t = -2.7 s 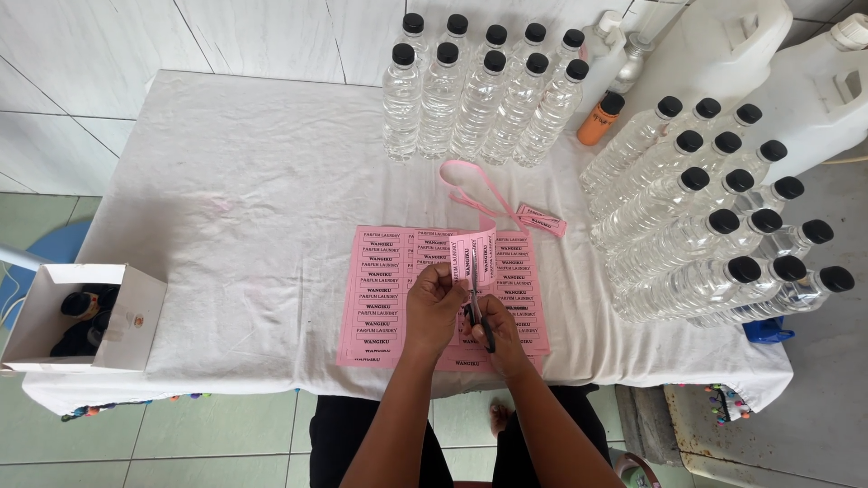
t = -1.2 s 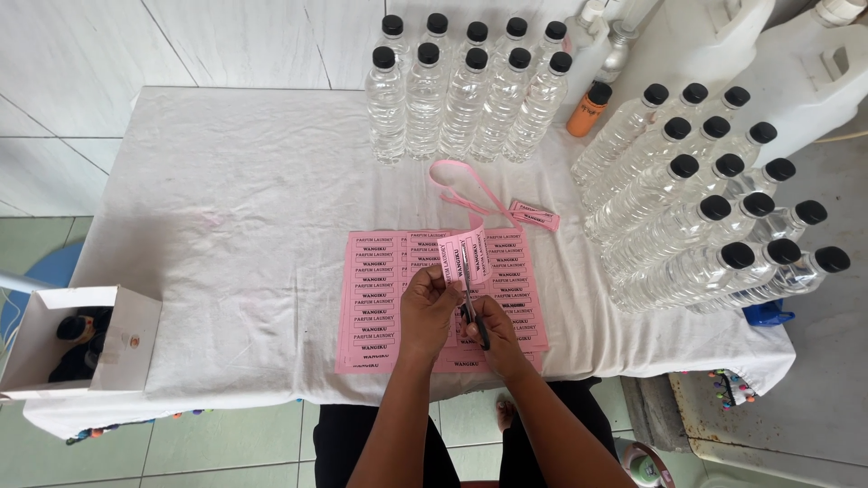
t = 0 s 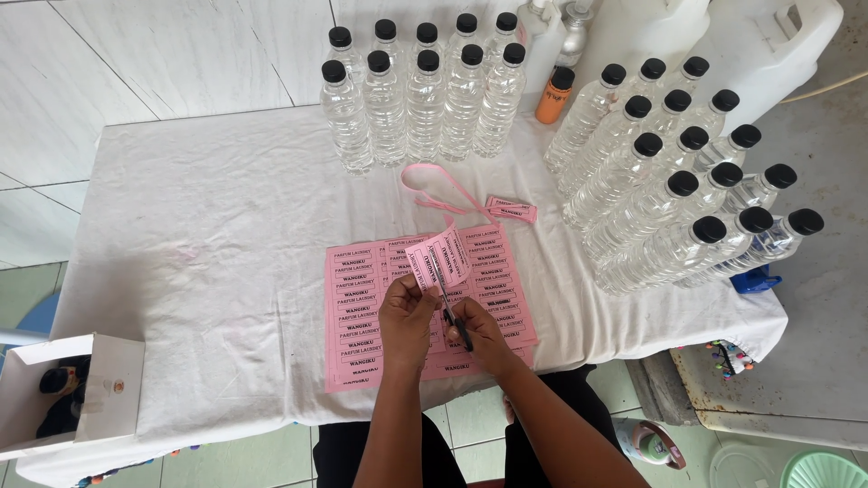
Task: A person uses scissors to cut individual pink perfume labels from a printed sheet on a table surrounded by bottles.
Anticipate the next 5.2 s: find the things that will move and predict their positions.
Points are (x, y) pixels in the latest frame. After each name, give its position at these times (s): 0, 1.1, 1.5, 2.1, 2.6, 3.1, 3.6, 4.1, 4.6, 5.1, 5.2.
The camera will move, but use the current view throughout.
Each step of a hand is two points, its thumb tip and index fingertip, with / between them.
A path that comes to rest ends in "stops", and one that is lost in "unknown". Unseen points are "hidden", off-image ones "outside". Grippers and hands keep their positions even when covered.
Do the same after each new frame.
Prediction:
long strip of pink labels: (445, 260) (436, 270) (433, 271) stops
left hand: (435, 287)/(429, 281) (416, 283)/(422, 294) stops

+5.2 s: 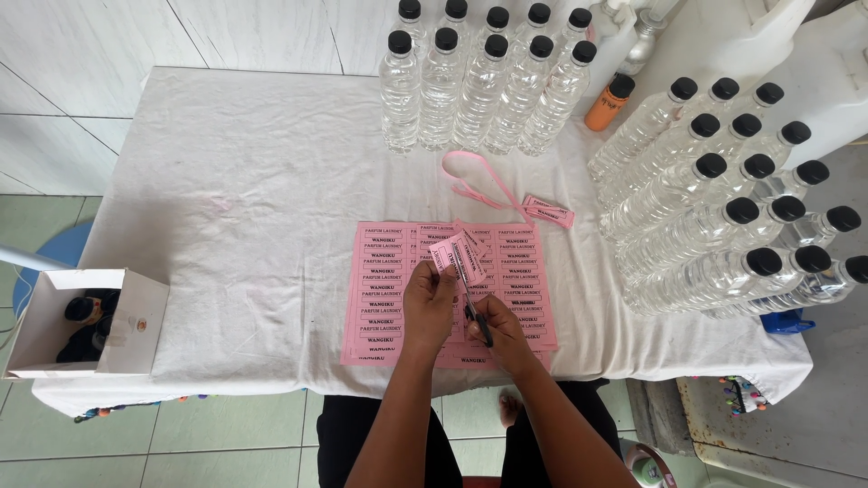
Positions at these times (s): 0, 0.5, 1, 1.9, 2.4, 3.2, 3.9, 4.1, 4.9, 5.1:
long strip of pink labels: (464, 258) (462, 259) (467, 261) (462, 264) (462, 263) (462, 258) (476, 249) stops

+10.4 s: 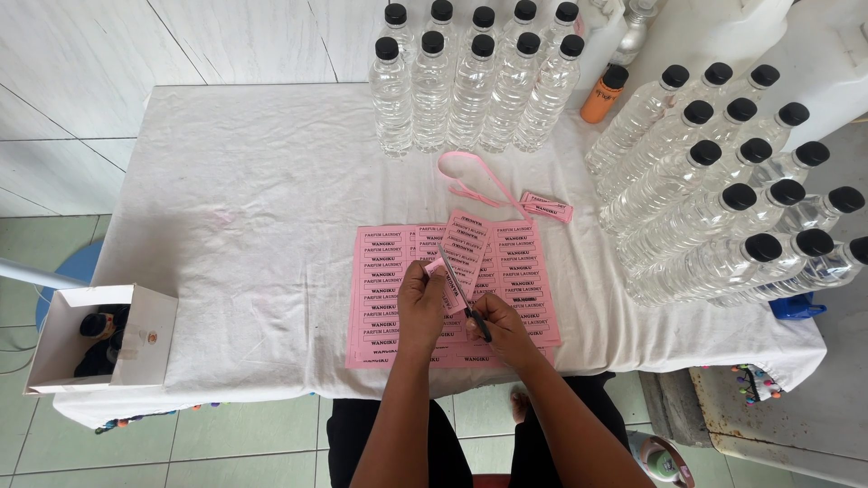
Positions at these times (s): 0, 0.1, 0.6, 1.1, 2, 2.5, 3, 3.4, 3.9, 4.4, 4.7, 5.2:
black-handled scissors: (468, 305) (469, 303) (485, 286) (483, 285) (475, 291) (474, 292) (481, 292) (478, 291) (479, 292) (475, 293) stops
long strip of pink labels: (465, 253) (460, 256) (460, 256) (460, 256) (460, 256) (455, 258) (431, 260) (428, 232) (431, 242) (408, 244) (389, 243) (385, 246)
single small pink label: (437, 270) (431, 270) (390, 276) (394, 291) stops
left hand: (435, 269)/(441, 276) (425, 268)/(431, 274) (391, 277)/(377, 261) (447, 293)/(426, 289) (451, 296)/(430, 293) (443, 295)/(428, 289) (427, 275)/(400, 255) (415, 278)/(409, 271) (427, 274)/(437, 269) (388, 279)/(392, 281) (378, 279)/(377, 280) (366, 287)/(355, 274)
right hand: (462, 318)/(471, 320) (464, 315)/(472, 317) (481, 297)/(485, 305) (477, 299)/(483, 306) (470, 307)/(477, 311) (468, 308)/(475, 310) (473, 306)/(480, 310) (471, 307)/(479, 310) (472, 308)/(480, 311) (469, 309)/(476, 311) stops

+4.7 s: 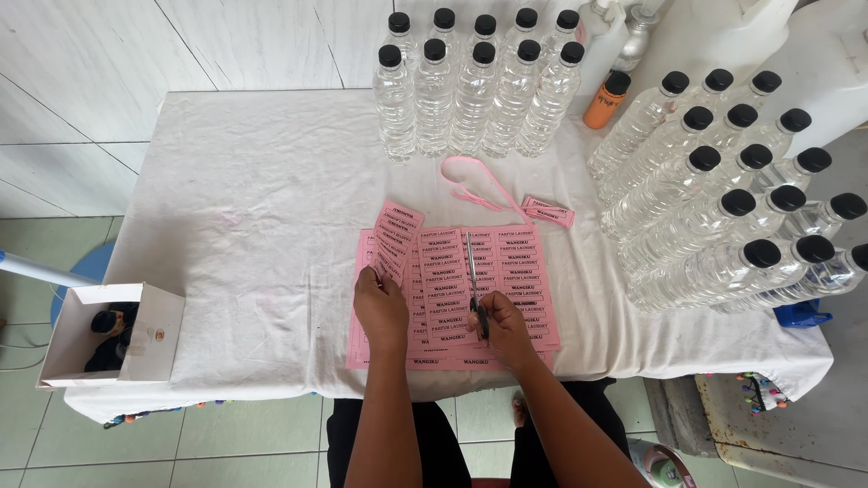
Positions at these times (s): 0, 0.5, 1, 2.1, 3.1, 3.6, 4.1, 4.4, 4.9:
black-handled scissors: (475, 296) (474, 298) (475, 305) (467, 320) (473, 313) stops
long strip of pink labels: (393, 244) (390, 247) (401, 216) (480, 234) (500, 252) stops
left hand: (383, 280)/(382, 281) (371, 288)/(360, 275) (378, 263)/(375, 265) (429, 267)/(421, 276) (446, 272)/(447, 273) stops
right hand: (470, 313)/(478, 314) (469, 315)/(478, 316) (467, 327)/(477, 323) (467, 346)/(459, 330) (473, 338)/(466, 322) stops

